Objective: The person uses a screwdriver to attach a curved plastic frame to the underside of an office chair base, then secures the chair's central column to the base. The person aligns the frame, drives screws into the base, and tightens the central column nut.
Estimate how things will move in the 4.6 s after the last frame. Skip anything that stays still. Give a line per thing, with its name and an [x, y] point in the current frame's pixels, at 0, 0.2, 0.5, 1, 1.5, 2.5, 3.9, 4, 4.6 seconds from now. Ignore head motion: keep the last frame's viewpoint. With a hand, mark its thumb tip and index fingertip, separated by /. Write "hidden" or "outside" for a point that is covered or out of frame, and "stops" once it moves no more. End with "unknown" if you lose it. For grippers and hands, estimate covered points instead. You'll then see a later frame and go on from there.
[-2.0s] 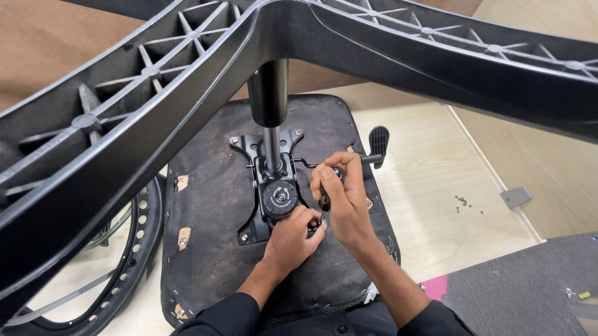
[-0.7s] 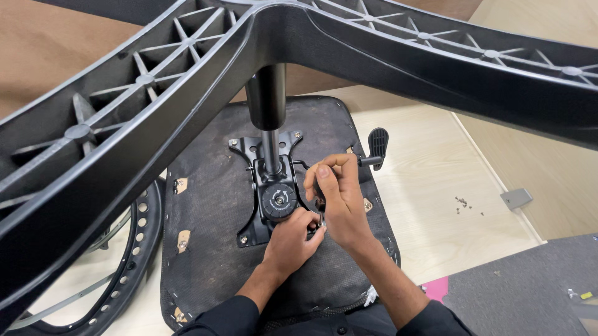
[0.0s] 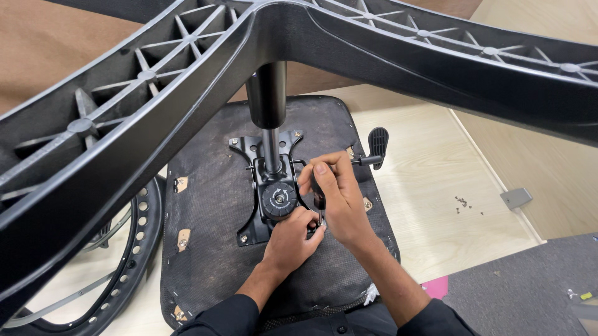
right hand: [321, 164]/[313, 168] [323, 168]/[304, 178] [319, 167]/[316, 167] [325, 169]/[316, 165] [328, 168]/[308, 177] [328, 168]/[319, 173] [321, 168]/[321, 165] [321, 167]/[317, 168] [318, 171]/[315, 173]

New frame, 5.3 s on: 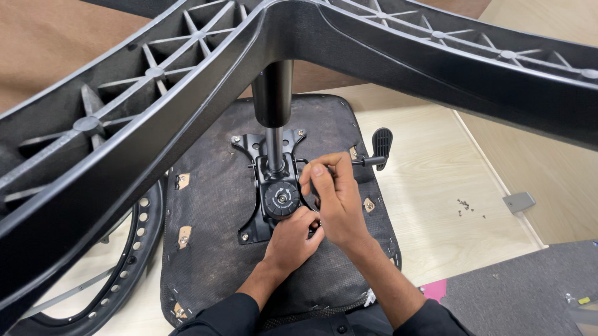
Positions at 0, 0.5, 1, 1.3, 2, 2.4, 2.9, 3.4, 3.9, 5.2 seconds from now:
black-handled screwdriver: [318, 194] [326, 192] [324, 193] [323, 193] [325, 194] [331, 192] [324, 193] [323, 194] [328, 194] [330, 193]
right hand: [319, 167]/[314, 171] [328, 162]/[329, 162] [330, 164]/[318, 169] [326, 162]/[320, 170] [329, 162]/[325, 167] [345, 162]/[326, 174] [330, 165]/[314, 176] [326, 166]/[319, 170] [333, 166]/[332, 167] [332, 169]/[331, 165]

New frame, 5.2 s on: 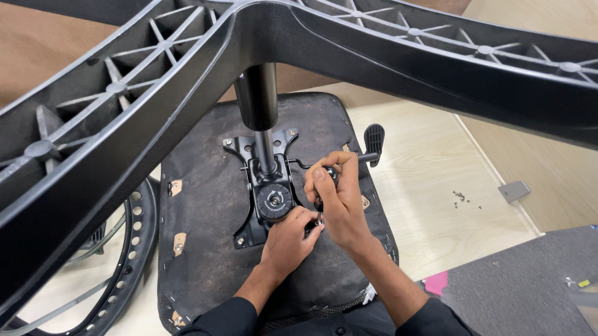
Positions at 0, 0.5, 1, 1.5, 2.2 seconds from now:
right hand: [322, 169]/[321, 166] [323, 171]/[316, 166] [324, 170]/[318, 164] [329, 162]/[307, 172] [310, 172]/[311, 165]

